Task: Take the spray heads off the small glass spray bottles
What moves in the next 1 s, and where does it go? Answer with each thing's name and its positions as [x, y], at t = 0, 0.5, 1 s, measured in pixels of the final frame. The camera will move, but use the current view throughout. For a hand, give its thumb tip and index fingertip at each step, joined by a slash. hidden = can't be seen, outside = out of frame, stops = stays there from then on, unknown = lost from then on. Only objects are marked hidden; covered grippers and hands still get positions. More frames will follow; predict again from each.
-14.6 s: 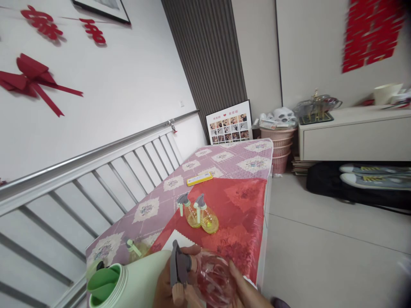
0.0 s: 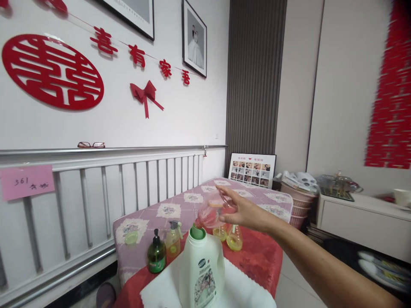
pink glass spray bottle: [216, 211] [240, 238] [231, 304]
right hand: [220, 218]/[216, 187] [251, 233]/[245, 224] [248, 299]/[236, 291]

